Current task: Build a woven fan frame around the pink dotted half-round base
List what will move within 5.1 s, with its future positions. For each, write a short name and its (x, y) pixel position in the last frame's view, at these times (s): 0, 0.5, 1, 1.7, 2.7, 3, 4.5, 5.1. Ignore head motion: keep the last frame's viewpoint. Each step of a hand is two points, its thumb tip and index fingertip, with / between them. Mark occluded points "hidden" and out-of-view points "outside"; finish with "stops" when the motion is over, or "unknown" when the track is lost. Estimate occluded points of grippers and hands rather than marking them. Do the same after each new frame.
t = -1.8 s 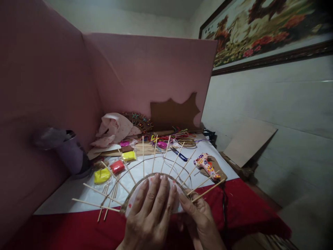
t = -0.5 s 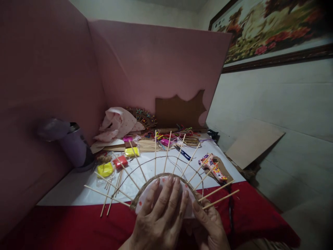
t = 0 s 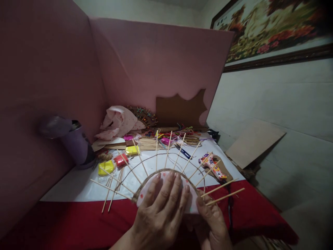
pink dotted half-round fan frame with sticks: (165, 181) (170, 159) (147, 138) (148, 194) (212, 196) (221, 198) (206, 178) (196, 184)
length of jute twine: (162, 154) (193, 138) (183, 123) (171, 170) (150, 176) (155, 173) (138, 164) (162, 163)
left hand: (180, 207)/(188, 188) (154, 172)/(172, 156) (149, 134)/(144, 122) (144, 186)/(147, 178) (152, 179)/(144, 160) (153, 161)/(156, 163) unknown
right hand: (199, 197)/(195, 191) (249, 153)/(224, 147) (206, 61)/(186, 83) (166, 130)/(170, 136) (233, 187)/(222, 181) (239, 188)/(227, 180) (226, 183)/(223, 174) (211, 189)/(214, 179)

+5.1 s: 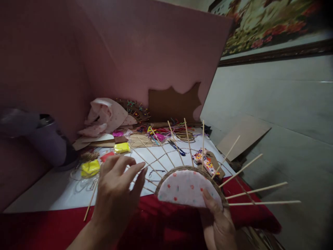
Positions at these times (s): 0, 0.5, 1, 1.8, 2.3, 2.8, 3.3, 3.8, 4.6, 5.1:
pink dotted half-round fan frame with sticks: (188, 183) (186, 188) (189, 186) (184, 187) (179, 187) (172, 186) (168, 184) (172, 180) (180, 184) (176, 183)
length of jute twine: (152, 163) (153, 162) (150, 165) (148, 164) (145, 164) (139, 163) (134, 162) (130, 162) (148, 157) (146, 157)
left hand: (142, 171)/(145, 168) (148, 167)/(148, 169) (143, 173)/(143, 170) (140, 173)/(143, 172) (136, 171)/(139, 170) (131, 170)/(134, 168) (127, 168)/(130, 168) (120, 161)/(123, 153) (145, 160)/(142, 157) (145, 158)/(140, 169)
right hand: (204, 190)/(207, 177) (202, 194)/(202, 181) (206, 193)/(209, 180) (201, 195)/(203, 182) (196, 195)/(200, 183) (186, 193)/(191, 180) (181, 191)/(184, 177) (185, 187)/(185, 176) (196, 193)/(197, 181) (189, 193)/(187, 185)

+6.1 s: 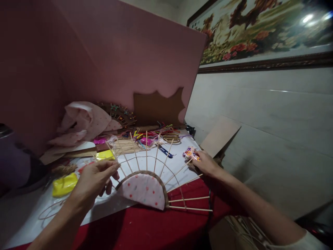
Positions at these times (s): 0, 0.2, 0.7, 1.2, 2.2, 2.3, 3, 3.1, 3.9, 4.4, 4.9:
pink dotted half-round fan frame with sticks: (144, 185) (144, 185) (144, 186) (142, 189) (127, 191) stops
floral patterned hot glue gun: (191, 154) (204, 150) (210, 147) (170, 185) (138, 176) stops
length of jute twine: (125, 161) (124, 162) (124, 163) (124, 164) (49, 216) stops
left hand: (124, 162)/(118, 174) (122, 163)/(118, 173) (123, 164)/(119, 172) (122, 168)/(121, 168) (118, 165)/(120, 175) stops
right hand: (191, 158)/(192, 157) (202, 153)/(201, 154) (206, 153)/(208, 152) (164, 208)/(164, 215) (127, 188)/(130, 201) (127, 189)/(130, 201) (127, 186)/(130, 197) (128, 187)/(130, 197) (125, 188)/(128, 199) (125, 188)/(126, 191) (124, 190)/(126, 194)

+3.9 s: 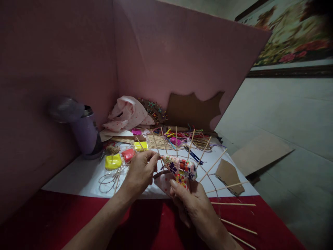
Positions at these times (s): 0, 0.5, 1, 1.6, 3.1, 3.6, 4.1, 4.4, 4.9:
floral patterned hot glue gun: (181, 170) (180, 170) (182, 170) (195, 170) (179, 171) (179, 171) (180, 171) (182, 170) (200, 172)
right hand: (171, 178)/(169, 189) (171, 178)/(167, 181) (172, 179)/(168, 183) (183, 179)/(179, 191) (170, 180)/(169, 192) unknown

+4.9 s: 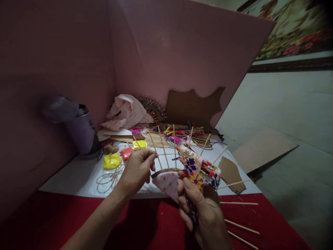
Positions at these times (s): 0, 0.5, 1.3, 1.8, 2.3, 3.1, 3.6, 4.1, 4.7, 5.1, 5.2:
pink dotted half-round fan frame with sticks: (170, 181) (173, 181) (171, 180) (171, 179) (177, 182) (175, 181) (169, 181) (170, 185) (174, 183) (181, 184) (185, 183)
floral patterned hot glue gun: (199, 171) (200, 180) (197, 187) (196, 186) outside (230, 175) stops
right hand: (184, 179)/(180, 190) (187, 190)/(181, 186) (186, 194)/(181, 192) (184, 193)/(180, 189) (293, 213)/(294, 213) (251, 177)/(251, 168) (173, 158)/(167, 155) (163, 147)/(156, 140) (169, 214)/(164, 203) (180, 194)/(177, 187) (181, 189)/(179, 182)

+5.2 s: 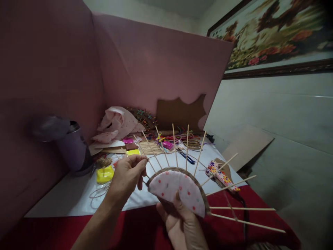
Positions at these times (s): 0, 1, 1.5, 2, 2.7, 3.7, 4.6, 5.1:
pink dotted half-round fan frame with sticks: (178, 185) (193, 171) (197, 170) (199, 171) (201, 171) (207, 175) (206, 176) (207, 180)
length of jute twine: (100, 192) (133, 163) (147, 165) (153, 172) (156, 181) (150, 166) (154, 163) (154, 162)
left hand: (150, 159)/(147, 167) (128, 154)/(124, 149) (147, 156)/(144, 158) (150, 156)/(153, 165) (162, 171)/(160, 173) (150, 157)/(149, 152) (153, 149)/(156, 149) (147, 147)/(147, 140)
right hand: (175, 192)/(174, 186) (193, 174)/(192, 173) (197, 174)/(194, 172) (198, 176)/(195, 175) (201, 175)/(197, 174) (205, 179)/(203, 177) (204, 182)/(203, 180) (208, 186)/(204, 181)

